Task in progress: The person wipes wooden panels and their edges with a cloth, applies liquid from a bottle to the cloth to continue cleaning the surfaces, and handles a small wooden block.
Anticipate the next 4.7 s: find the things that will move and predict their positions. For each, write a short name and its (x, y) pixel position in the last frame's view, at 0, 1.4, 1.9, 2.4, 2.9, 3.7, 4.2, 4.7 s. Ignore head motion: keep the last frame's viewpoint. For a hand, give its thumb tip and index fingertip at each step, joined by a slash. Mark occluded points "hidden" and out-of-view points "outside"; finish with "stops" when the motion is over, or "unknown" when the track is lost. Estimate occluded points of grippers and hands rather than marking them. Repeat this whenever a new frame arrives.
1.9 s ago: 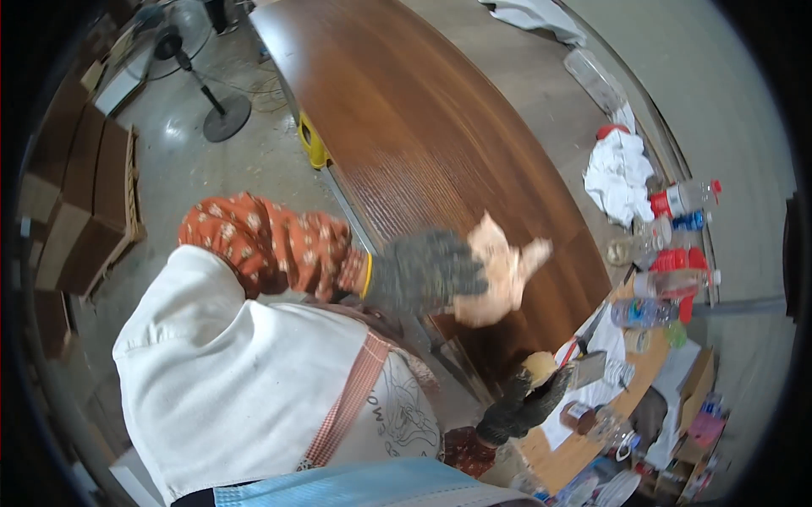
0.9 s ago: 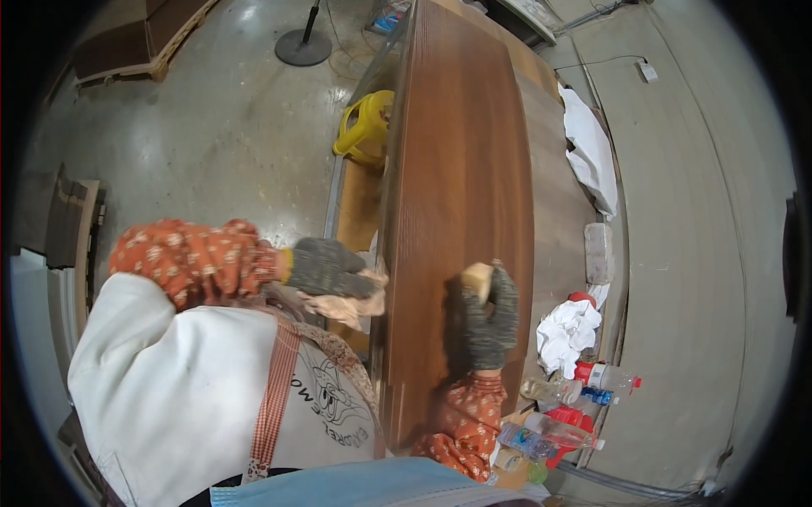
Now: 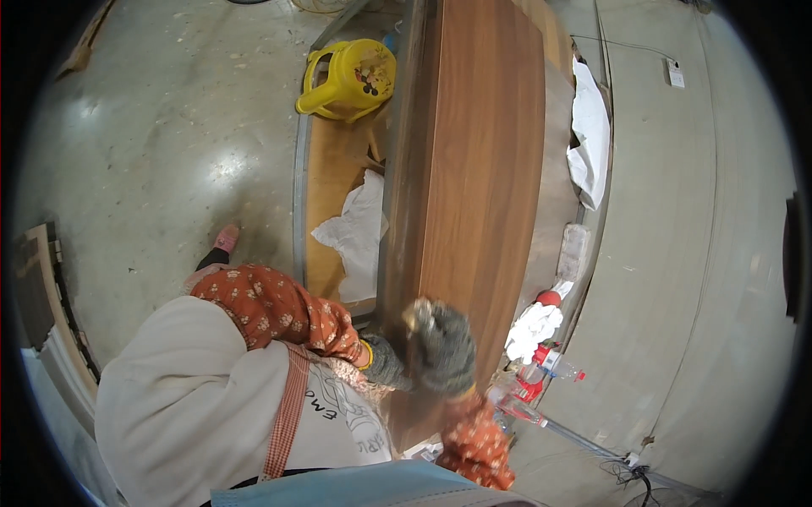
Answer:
crumpled peach cloth: (362, 383) (481, 204) (472, 185) (348, 412) (362, 325) (229, 379) (233, 370) (244, 322)
small stained yellow sponge block: (412, 317) hidden (497, 358) (507, 351) (487, 352) (352, 406) (357, 426) (395, 407)
long brown wood-grain panel: (480, 190) (506, 203) (441, 236) (432, 279) (452, 323) (425, 340) (425, 340) (419, 329)
left hand: (405, 393)/(386, 376) (466, 211)/(469, 192) (349, 305)/(357, 267) (325, 407)/(346, 387) (339, 313)/(362, 299) (253, 375)/(250, 347) (256, 362)/(266, 343) (231, 285)/(245, 276)
right hand: (423, 332)/(421, 304) (476, 157)/(494, 144) (501, 359)/(503, 353) (505, 354)/(512, 349) (488, 354)/(490, 345) (338, 408)/(370, 397) (346, 422)/(376, 423) (387, 408)/(410, 403)

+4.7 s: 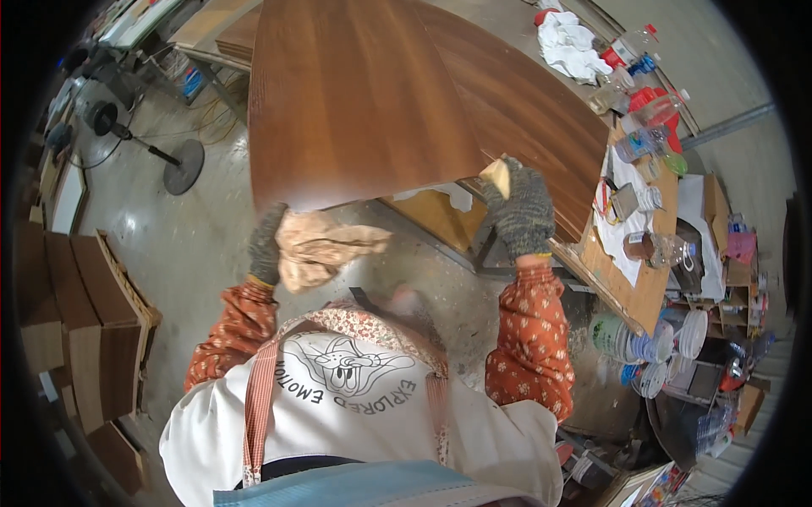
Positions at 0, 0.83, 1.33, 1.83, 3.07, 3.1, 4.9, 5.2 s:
crumpled peach cloth: (320, 247) (328, 236) (195, 257) (217, 282) (215, 96) (210, 94) (207, 114) (210, 105)
small stained yellow sponge block: (496, 177) (391, 173) (327, 88) (223, 18) (311, 7) (288, 13) (323, 105) (279, 86)
long brown wood-grain panel: (355, 76) (284, 70) (246, 64) (259, 60) (277, 42) (270, 38) (243, 23) (290, 36)
left hand: (274, 218)/(284, 208) (288, 198)/(301, 188) (158, 228)/(164, 222) (171, 277)/(175, 272) (205, 80)/(206, 70) (203, 73)/(204, 63) (203, 85)/(214, 81) (207, 72)/(215, 77)
right hand: (486, 184)/(506, 160) (384, 190)/(403, 154) (318, 106)/(338, 71) (216, 25)/(230, 18) (305, 7)/(321, 2) (280, 15)/(297, 7) (312, 108)/(335, 98) (272, 91)/(290, 68)

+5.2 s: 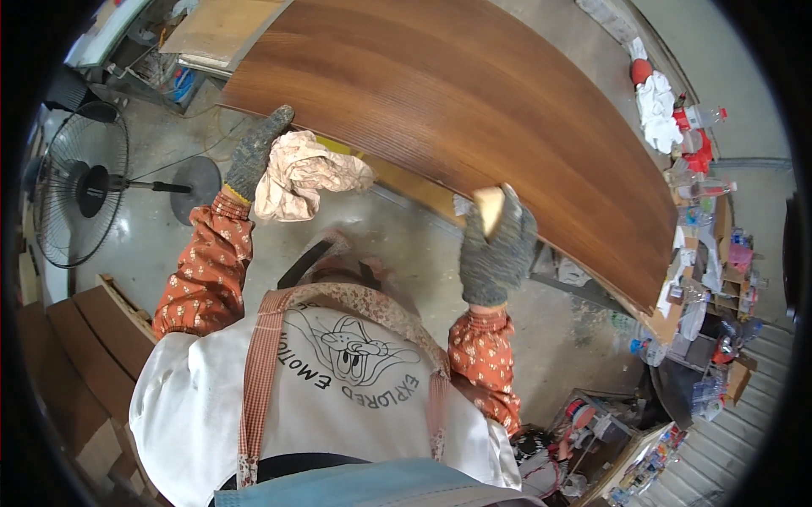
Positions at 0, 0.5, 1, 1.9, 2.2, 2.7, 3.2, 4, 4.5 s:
crumpled peach cloth: (302, 174) (298, 185) (297, 207) (288, 209) (359, 210) (349, 191) (383, 205) (348, 198) (333, 190)
small stained yellow sponge block: (488, 207) (509, 222) (292, 114) (306, 101) (316, 70) (298, 102) (303, 59) (465, 207) (512, 207)
long brown wood-grain panel: (482, 114) (486, 128) (438, 81) (438, 81) (440, 62) (400, 38) (489, 84) (491, 104) (532, 135)
left hand: (280, 117)/(294, 124) (291, 138)/(302, 133) (307, 164)/(321, 148) (295, 155)/(314, 146) (381, 156)/(395, 153) (369, 126)/(383, 127) (396, 167)/(411, 146) (365, 150)/(374, 153) (341, 128)/(352, 130)
right hand: (472, 206)/(504, 185) (504, 227)/(528, 212) (292, 122)/(301, 89) (306, 109)/(303, 78) (325, 76)/(307, 59) (306, 97)/(277, 92) (310, 28)/(301, 44) (497, 223)/(482, 184) (504, 215)/(539, 205)

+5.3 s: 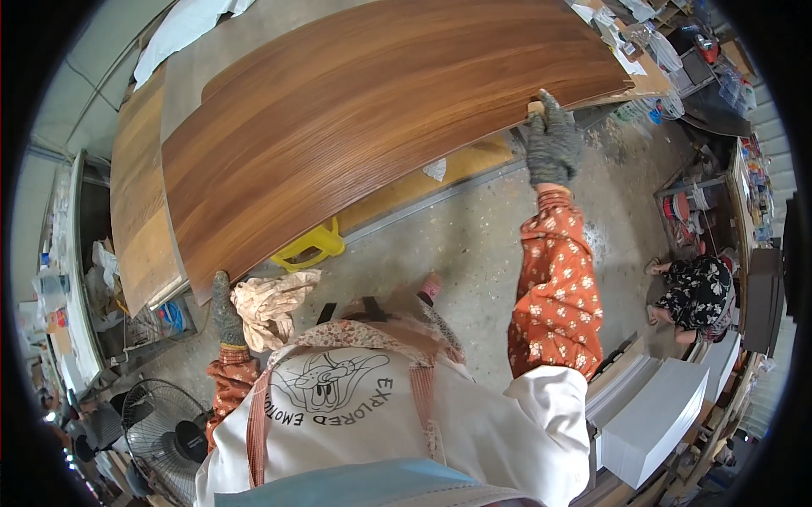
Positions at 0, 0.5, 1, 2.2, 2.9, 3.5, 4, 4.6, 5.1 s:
crumpled peach cloth: (270, 307) (256, 303) (238, 309) (434, 63) (482, 30) (473, 46) (505, 30) (545, 15) (550, 17)
small stained yellow sponge block: (535, 109) (548, 101) (523, 100) (575, 114) (612, 100) (577, 92) (544, 34) (555, 11) (555, 11)
long brown wood-grain panel: (368, 108) (420, 96) (376, 106) (506, 61) (519, 43) stops
left hand: (222, 273)/(233, 261) (202, 285)/(212, 272) (192, 300)/(198, 286) (415, 58)/(415, 41) (478, 43)/(461, 12) (471, 50)/(442, 35) (500, 46)/(487, 24) (541, 38)/(534, 8) (634, 59)/(621, 30)
right hand: (535, 110)/(542, 94) (547, 98)/(554, 85) (539, 96)/(540, 86) (594, 109)/(587, 98) (629, 97)/(629, 79) (601, 87)/(591, 71) (567, 29)/(562, 14) (604, 12)/outside (616, 12)/(612, 12)

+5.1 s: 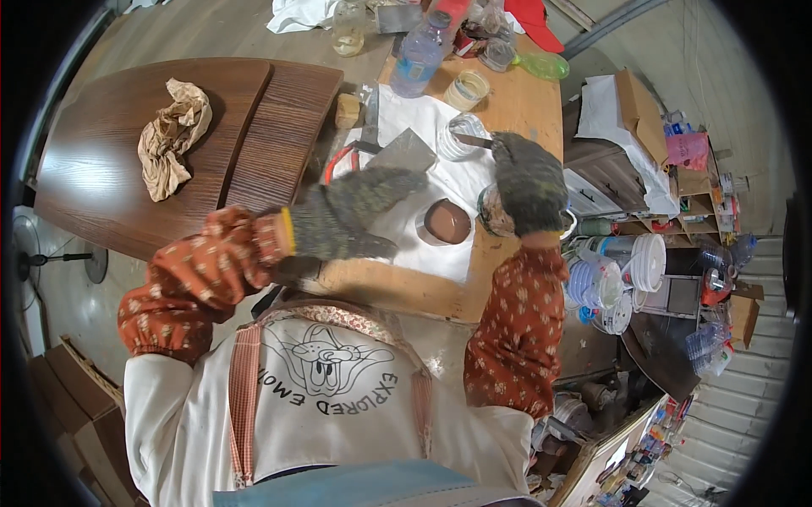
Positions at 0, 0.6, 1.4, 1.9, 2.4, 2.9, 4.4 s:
small stained yellow sponge block: (348, 110) (348, 110) (370, 167) (399, 227) (363, 210) (237, 253) (140, 119)
small thin putty blade: (473, 141) (450, 232) (446, 220) (477, 235) (390, 208) (253, 241) hidden
left hand: (400, 251)/(428, 184) (386, 171)/(404, 128) (356, 172)/(376, 149) (391, 229)/(404, 212) (370, 238)/(365, 183) (248, 270)/(223, 240) (137, 134)/(134, 112)
right hand: (498, 152)/(501, 149) (462, 250)/(464, 237) (453, 236)/(453, 216) (506, 256)/(504, 242) (418, 232)/(419, 217) (274, 251)/(259, 236) (142, 119)/(137, 106)

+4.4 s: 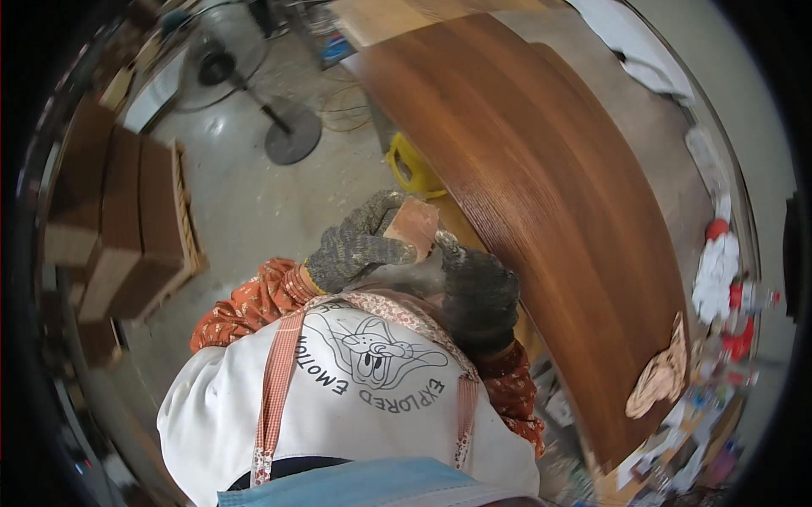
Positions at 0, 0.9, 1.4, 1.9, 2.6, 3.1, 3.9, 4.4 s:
small stained yellow sponge block: (412, 228) (413, 216) (410, 209) (408, 213) (349, 134) (328, 139) (341, 131) (400, 153)
small thin putty blade: hidden (463, 260) (458, 263) (462, 266) (374, 136) (379, 109) (389, 142) (397, 168)
left hand: (401, 255)/(402, 197) (398, 225)/(432, 210) (396, 222)/(427, 208) (394, 226)/(426, 208) (346, 147)/(362, 133) (322, 153)/(333, 139) (334, 142)/(351, 136) (383, 169)/(400, 152)
right hand: (443, 268)/(445, 237) (444, 274)/(470, 267) (442, 274)/(465, 272) (445, 278)/(467, 275) (374, 153)/(386, 135) (374, 121)/(390, 114) (341, 120)/(350, 112) (392, 193)/(408, 186)

